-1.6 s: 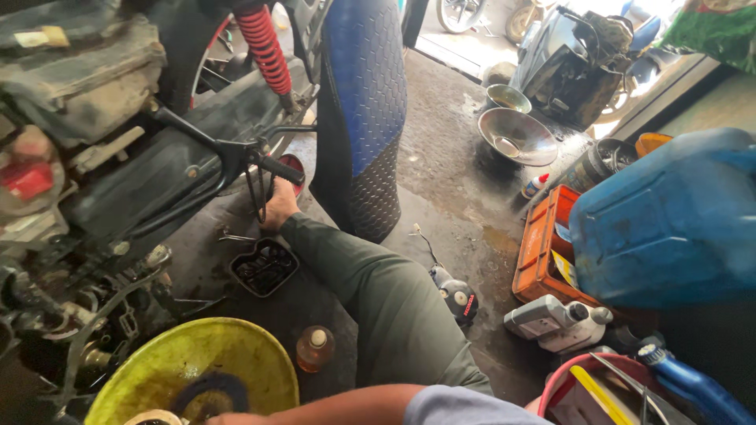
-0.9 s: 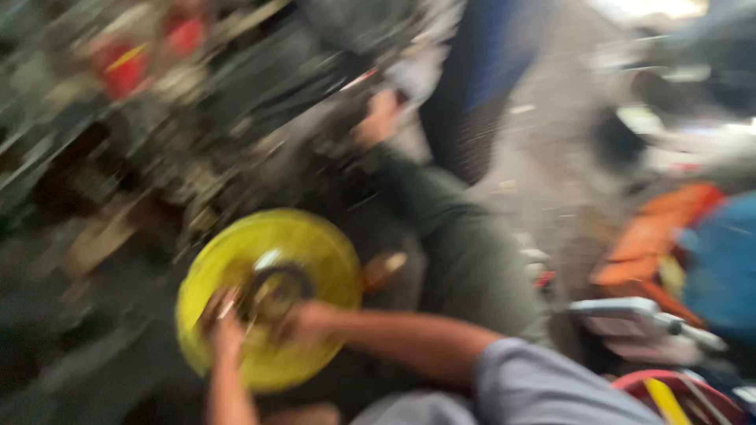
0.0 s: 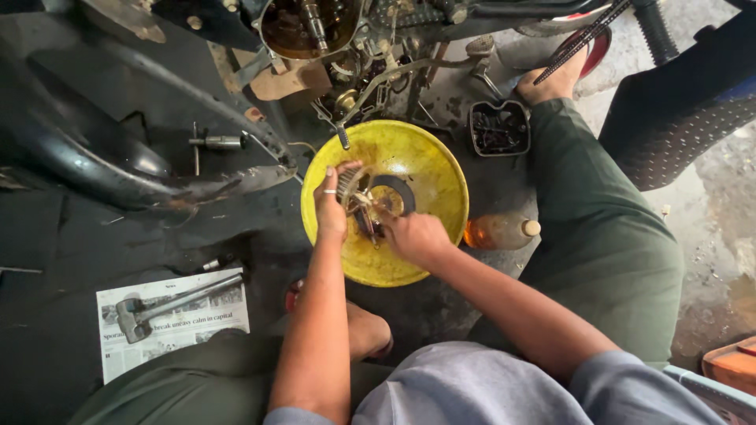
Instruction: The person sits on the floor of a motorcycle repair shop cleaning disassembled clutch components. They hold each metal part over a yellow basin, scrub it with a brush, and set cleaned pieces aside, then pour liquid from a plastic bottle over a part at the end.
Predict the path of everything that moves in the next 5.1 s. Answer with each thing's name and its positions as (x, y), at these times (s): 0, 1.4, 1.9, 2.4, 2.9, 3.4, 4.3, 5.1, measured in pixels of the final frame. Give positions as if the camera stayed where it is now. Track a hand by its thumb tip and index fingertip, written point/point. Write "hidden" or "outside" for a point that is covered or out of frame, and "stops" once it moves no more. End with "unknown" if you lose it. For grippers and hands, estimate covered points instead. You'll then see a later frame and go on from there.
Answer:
round splined metal clutch hub: (351, 189) (359, 195) (349, 193) (357, 191) (369, 196) (370, 201) (363, 206) (354, 191)
cream toothbrush: (371, 204) (373, 216) (415, 215) (384, 203) (385, 208) (383, 206) (389, 218) (393, 201)
left hand: (324, 169)/(349, 165) (326, 176)/(358, 176) (322, 178)/(343, 175) (347, 178)/(353, 163) (368, 177)/(368, 173) (369, 180)/(371, 173) (354, 186)/(360, 183) (332, 175)/(352, 173)
right hand: (389, 229)/(376, 202) (387, 231)/(375, 223) (417, 235)/(416, 222) (405, 220)/(394, 204) (399, 232)/(388, 211) (400, 229)/(387, 206) (409, 228)/(402, 220) (408, 218)/(399, 202)

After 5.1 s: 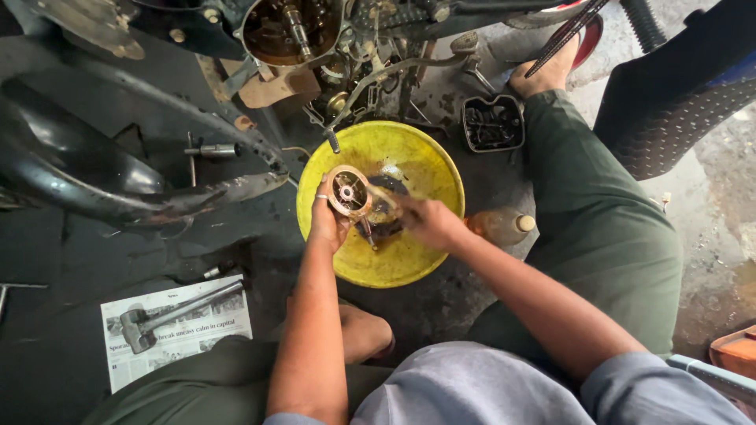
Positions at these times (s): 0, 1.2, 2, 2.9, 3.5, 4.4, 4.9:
round splined metal clutch hub: (348, 191) (362, 193) (366, 200) (352, 203) (359, 200) (377, 210) (350, 198)
cream toothbrush: (387, 199) (377, 203) (374, 216) (405, 228) (376, 211) (402, 214) (415, 215)
left hand: (326, 177)/(346, 174) (349, 184)/(356, 165) (363, 183)/(365, 174) (323, 180)/(341, 171) (337, 184)/(356, 174) (374, 196)/(375, 186) (319, 185)/(343, 166)
right hand: (403, 217)/(394, 201) (387, 220)/(379, 206) (398, 229)/(381, 215) (416, 239)/(410, 227) (388, 219)/(377, 203) (393, 238)/(388, 226) (424, 227)/(421, 218)

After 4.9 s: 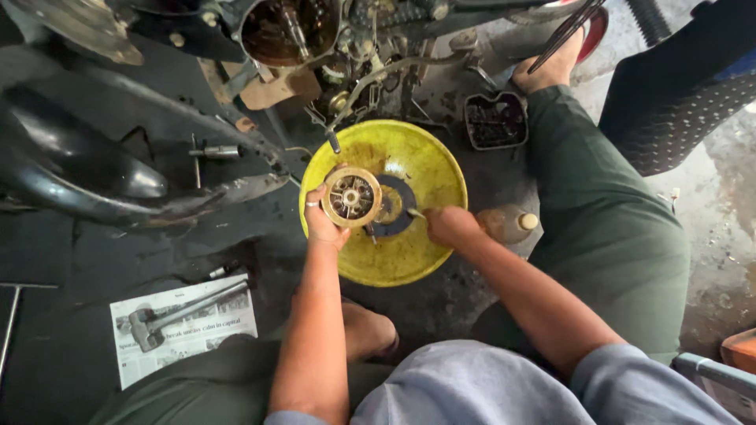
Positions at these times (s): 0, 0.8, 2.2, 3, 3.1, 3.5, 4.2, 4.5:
round splined metal clutch hub: (351, 197) (368, 205) (340, 204) (364, 198) (362, 193) (358, 181) (362, 190) (365, 187)
cream toothbrush: (417, 214) (377, 198) (411, 202) (405, 203) (411, 220) (387, 173) (380, 202) (412, 216)
left hand: (320, 185)/(343, 166) (341, 180)/(370, 178) (314, 183)/(338, 183) (355, 175)/(351, 164) (371, 187)/(350, 167) (385, 193)/(344, 157) (383, 203)/(345, 167) (385, 203)/(354, 159)
right hand: (425, 225)/(422, 217) (394, 210)/(383, 200) (416, 216)/(416, 209) (409, 213)/(410, 202) (417, 230)/(415, 214) (405, 206)/(396, 179) (401, 225)/(393, 194) (417, 222)/(420, 215)

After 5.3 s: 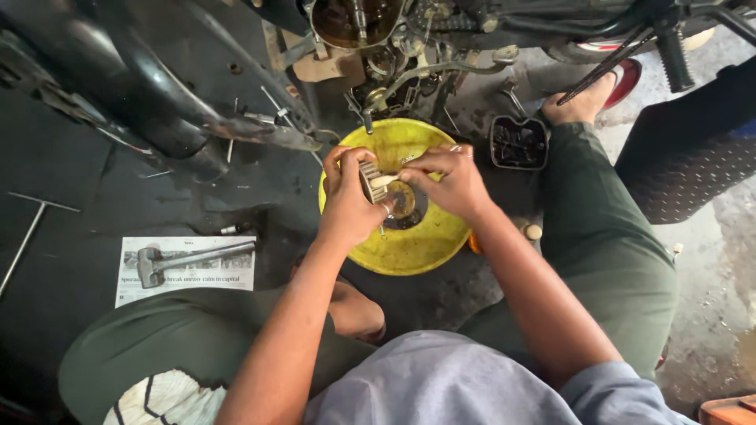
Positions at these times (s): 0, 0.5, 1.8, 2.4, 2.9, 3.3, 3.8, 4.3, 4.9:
round splined metal clutch hub: (372, 182) (374, 182) (373, 175) (366, 179) (373, 188) (371, 186) (377, 188) (385, 192) (385, 196)
cream toothbrush: (392, 178) (402, 183) (397, 235) (415, 182) (403, 189) (399, 195) (410, 184) (413, 190) (412, 193)
left hand: (388, 202)/(367, 155) (391, 205)/(370, 158) (399, 205)/(356, 138) (383, 204)/(357, 147) (389, 212)/(364, 161) (391, 210)/(362, 158) (392, 214)/(368, 158) (404, 212)/(380, 169) (401, 215)/(381, 176)
right hand: (406, 174)/(411, 167) (410, 186)/(412, 180) (413, 241)/(409, 230) (432, 186)/(427, 181) (416, 187)/(413, 178) (416, 188)/(414, 181) (424, 184)/(422, 176) (424, 188)/(421, 180) (424, 189)/(421, 183)

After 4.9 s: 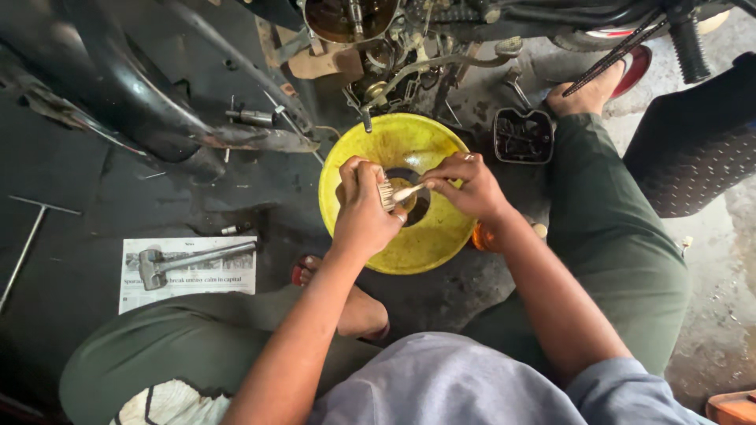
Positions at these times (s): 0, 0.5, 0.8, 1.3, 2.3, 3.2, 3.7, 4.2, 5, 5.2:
round splined metal clutch hub: (385, 194) (383, 184) (383, 187) (379, 187) (384, 191) (380, 185) (371, 180) (382, 187) stops
cream toothbrush: (412, 190) (419, 213) (414, 218) (399, 192) (407, 192) (415, 228) (419, 175) (403, 193) (417, 221) (418, 220)
left hand: (402, 212)/(381, 174) (402, 205)/(375, 154) (406, 200)/(374, 166) (400, 203)/(375, 163) (402, 204)/(378, 171) (404, 197)/(373, 157) (397, 196)/(362, 155) (402, 205)/(372, 163) (404, 197)/(370, 155) (403, 197)/(370, 160)
right hand: (424, 186)/(422, 179) (435, 220)/(428, 210) (431, 229)/(418, 213) (417, 185)/(415, 177) (423, 185)/(422, 178) (433, 226)/(433, 225) (428, 177)/(428, 170) (421, 186)/(422, 178) (436, 218)/(430, 208) (433, 218)/(426, 213)

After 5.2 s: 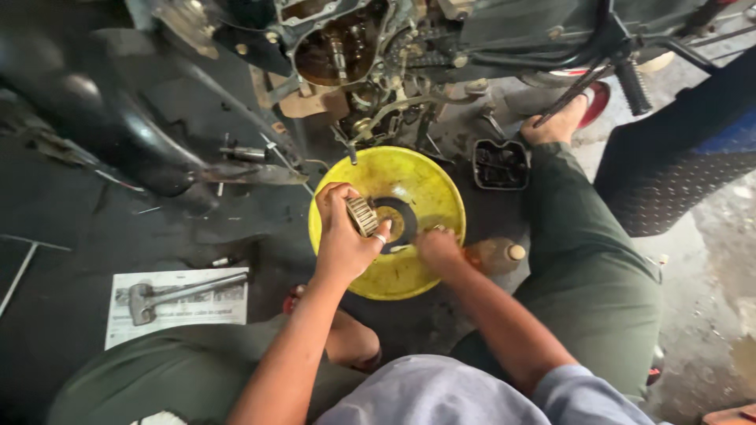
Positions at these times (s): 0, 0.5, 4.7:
cream toothbrush: (404, 247) (391, 212) hidden
right hand: (418, 244)/(412, 240) (401, 210)/(401, 204) (483, 183)/(486, 181)

